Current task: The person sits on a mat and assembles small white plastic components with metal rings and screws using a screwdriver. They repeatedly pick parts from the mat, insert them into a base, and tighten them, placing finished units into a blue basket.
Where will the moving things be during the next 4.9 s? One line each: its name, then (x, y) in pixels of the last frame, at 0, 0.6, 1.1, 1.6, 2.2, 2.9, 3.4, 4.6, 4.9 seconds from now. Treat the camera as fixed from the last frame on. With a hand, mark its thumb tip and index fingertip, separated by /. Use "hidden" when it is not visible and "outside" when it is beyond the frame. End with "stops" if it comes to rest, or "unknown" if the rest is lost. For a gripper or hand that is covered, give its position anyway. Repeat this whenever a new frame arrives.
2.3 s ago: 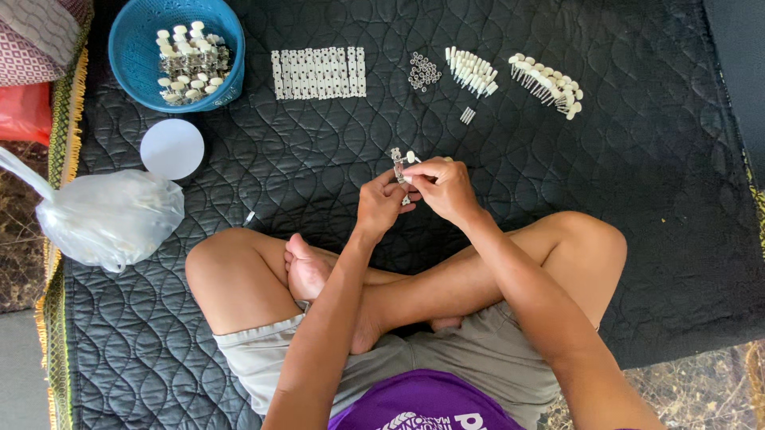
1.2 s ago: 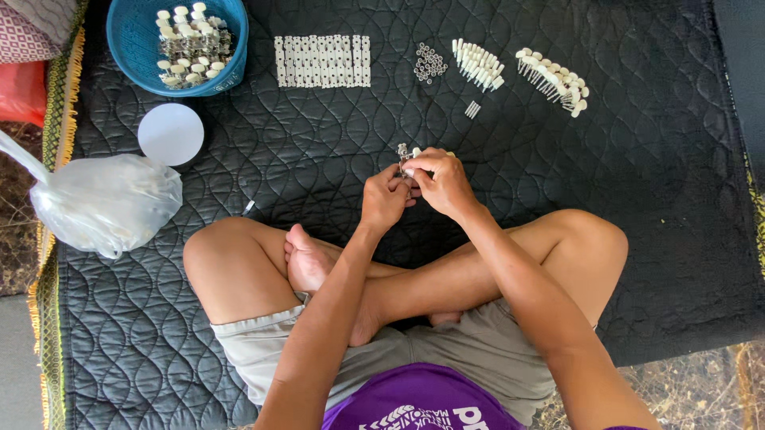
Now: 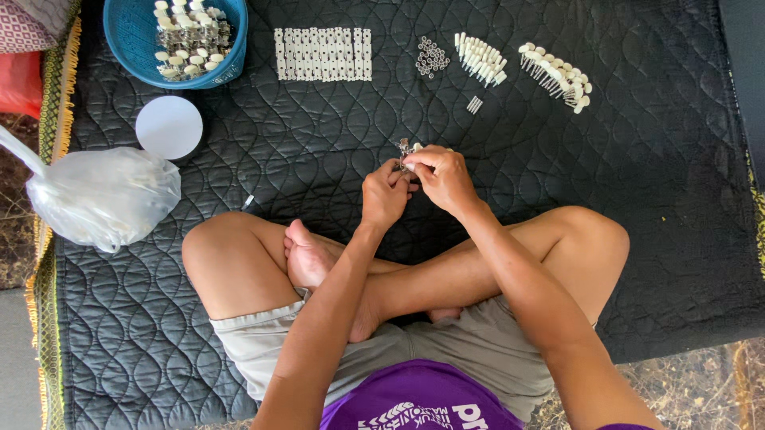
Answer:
right hand: (411, 164)/(403, 161) (410, 164)/(405, 162) (410, 164)/(407, 162) (409, 166)/(405, 161) (407, 168)/(406, 162) (409, 168)/(407, 163) (410, 169)/(407, 164) (444, 170)/(447, 161) (446, 152)/(435, 130)

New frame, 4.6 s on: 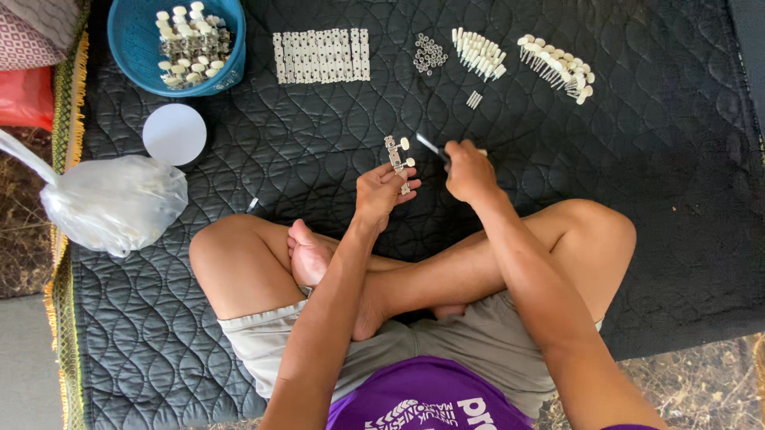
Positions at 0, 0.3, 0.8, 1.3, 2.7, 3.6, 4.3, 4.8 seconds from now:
black-handled screwdriver: (442, 155) (439, 143) (436, 154) (435, 156) (428, 168) stops
left hand: (405, 171)/(401, 163) (403, 171)/(400, 163) (404, 171)/(400, 162) (404, 172)/(400, 162) (385, 171)/(373, 148) (385, 169)/(369, 146) stops
right hand: (446, 167)/(450, 158) (446, 150)/(434, 129) (433, 157)/(426, 150) (431, 159)/(426, 153) (428, 176)/(431, 164) (432, 170)/(429, 174) (432, 167)/(427, 174) (427, 177)/(427, 166)

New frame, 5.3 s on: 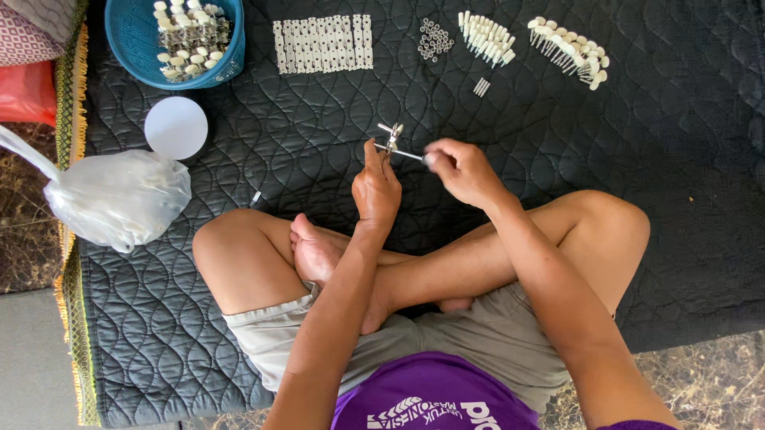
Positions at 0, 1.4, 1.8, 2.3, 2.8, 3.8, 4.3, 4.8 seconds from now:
right hand: (431, 158)/(425, 155) (424, 166)/(429, 154) (427, 169)/(429, 157) (426, 163)/(424, 156) (425, 159)/(421, 160) (419, 156)/(416, 172) stops

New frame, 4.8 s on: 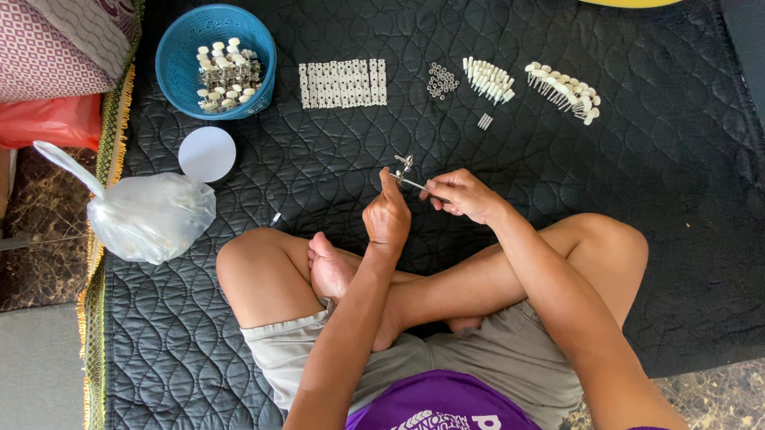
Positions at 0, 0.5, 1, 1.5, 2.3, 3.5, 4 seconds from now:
metal tuner plate with white knobs: (400, 174) (407, 176) (411, 179) (415, 180) (420, 181) (423, 182) (425, 185)
black-handled screwdriver: (430, 190) (453, 183) hidden hidden (448, 187) stops
tuning peg with white knob: (589, 112) (589, 112) (589, 112) (589, 112) (602, 110) (481, 171) (440, 204)
left hand: (396, 185)/(382, 166) (413, 187)/(399, 174) (416, 186)/(408, 169) (421, 191)/(416, 172) (428, 187)/(424, 175) (420, 175)/(432, 173) (424, 175)/(436, 179)
right hand: (427, 185)/(422, 196) (449, 190)/(448, 178) (423, 178)/(420, 169) (425, 172)/(431, 183) (610, 114)/(609, 104) (482, 172)/(478, 163) (440, 202)/(432, 199)

